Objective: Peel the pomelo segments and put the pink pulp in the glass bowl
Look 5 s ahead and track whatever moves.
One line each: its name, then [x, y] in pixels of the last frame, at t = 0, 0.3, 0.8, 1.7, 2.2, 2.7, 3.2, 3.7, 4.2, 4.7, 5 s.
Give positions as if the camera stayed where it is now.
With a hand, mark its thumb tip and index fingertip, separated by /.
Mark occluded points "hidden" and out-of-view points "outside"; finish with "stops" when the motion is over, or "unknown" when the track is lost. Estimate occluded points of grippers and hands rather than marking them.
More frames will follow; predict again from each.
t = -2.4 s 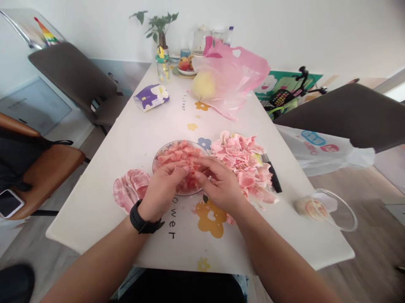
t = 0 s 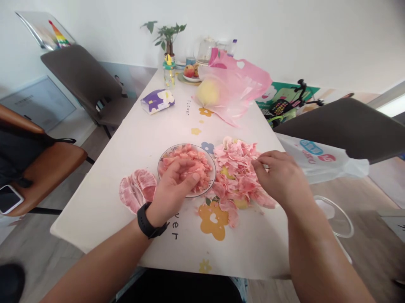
pink pomelo segment: [197, 173] [197, 174] [199, 172] [202, 173] [202, 173] [201, 174] [204, 180] [203, 177] [194, 172] [205, 174] [203, 175]
left hand: [198, 172]/[194, 165] [196, 167]/[196, 172] [201, 172]/[199, 167] [205, 176]/[200, 168] [204, 176]/[202, 168] [204, 178]/[197, 172] [210, 186]/[203, 178] [205, 170]/[198, 181] [192, 165]/[190, 171] [208, 181]/[205, 171] [202, 180]/[205, 178]
right hand: [254, 160]/[254, 168] [250, 157]/[250, 168] [204, 174]/[196, 167] [209, 174]/[206, 163] [211, 173]/[207, 164] [205, 179]/[204, 169] [206, 182]/[202, 181] [206, 181]/[198, 177] [213, 173]/[211, 169] [208, 176]/[208, 167] [204, 178]/[205, 171]

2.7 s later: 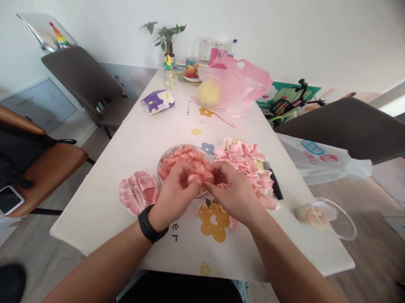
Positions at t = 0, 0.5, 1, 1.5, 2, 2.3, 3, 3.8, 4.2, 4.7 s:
left hand: [204, 180]/[197, 174] [209, 188]/[203, 180] [205, 172]/[198, 183] [192, 167]/[190, 173] [207, 183]/[205, 172] [202, 182]/[204, 180] [193, 179]/[190, 184] [204, 174]/[208, 178] [202, 174]/[207, 179] [202, 172]/[203, 181]
right hand: [205, 181]/[204, 171] [206, 184]/[201, 183] [205, 183]/[198, 179] [213, 175]/[210, 171] [207, 178]/[208, 169] [204, 179]/[205, 173] [211, 172]/[205, 167] [206, 173]/[201, 166] [205, 177]/[197, 175] [211, 165]/[207, 165]

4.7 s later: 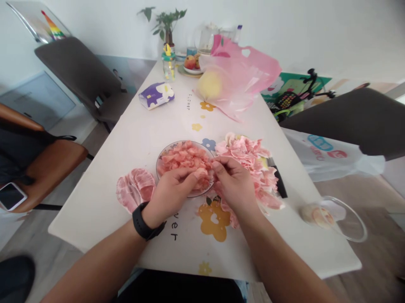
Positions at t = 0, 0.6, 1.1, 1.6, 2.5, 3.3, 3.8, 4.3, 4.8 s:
pink pomelo segment: [202, 174] [198, 169] [198, 168] [198, 171] [197, 170] [201, 170] [196, 173] [177, 157] [175, 158]
left hand: [202, 170]/[203, 180] [199, 168]/[201, 170] [197, 171]/[199, 168] [198, 172]/[201, 171] [197, 171]/[199, 170] [196, 175]/[201, 168] [196, 174]/[198, 173] [184, 155]/[178, 168] [182, 156]/[182, 161]
right hand: [212, 162]/[208, 162] [207, 165]/[200, 164] [205, 170]/[203, 173] [203, 174]/[204, 178] [204, 173]/[200, 175] [200, 178]/[206, 181] [208, 179]/[214, 182] [234, 166]/[233, 167] [245, 162]/[250, 169]

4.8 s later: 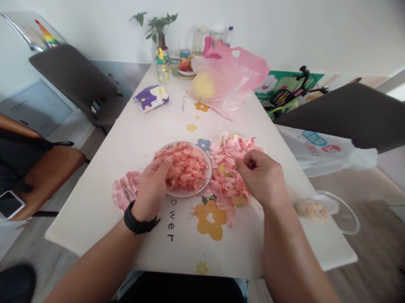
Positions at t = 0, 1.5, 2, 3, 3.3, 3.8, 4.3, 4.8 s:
pink pomelo segment: [168, 159] [193, 176] [189, 174] [188, 167] [187, 173] [194, 174] [194, 173] [190, 170]
left hand: [174, 157]/[175, 162] [191, 174]/[187, 176] [187, 177]/[183, 173] [185, 173]/[184, 156] [193, 180]/[189, 158] [192, 181]/[195, 165] [194, 178]/[192, 169] [192, 174]/[189, 167]
right hand: [238, 160]/[243, 167] [194, 175]/[202, 176] [196, 177]/[195, 177] [200, 164]/[193, 158] [192, 172]/[185, 168] [197, 164]/[195, 169] [198, 163]/[196, 170] [191, 170]/[193, 168]

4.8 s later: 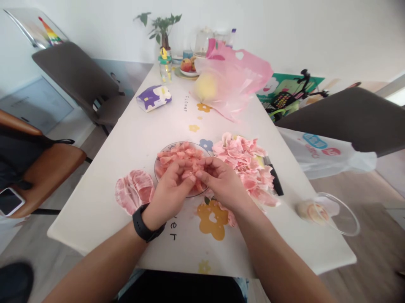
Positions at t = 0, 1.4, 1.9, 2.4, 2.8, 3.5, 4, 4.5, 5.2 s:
pink pomelo segment: [194, 170] [187, 168] [187, 163] [190, 164] [190, 164] [196, 166] [195, 166] [195, 166] [197, 168]
left hand: [196, 174]/[193, 167] [191, 173]/[188, 165] [188, 170]/[181, 160] [189, 168]/[183, 159] [190, 169]/[189, 159] [189, 172]/[199, 164] [189, 173]/[200, 164] [189, 170]/[195, 162] [192, 174]/[200, 167]
right hand: [195, 170]/[197, 168] [189, 164]/[187, 169] [198, 157]/[189, 154] [196, 159]/[188, 150] [192, 164]/[189, 162] [199, 166]/[192, 168] [199, 168]/[194, 170] [199, 169]/[193, 168] [203, 170]/[203, 180]

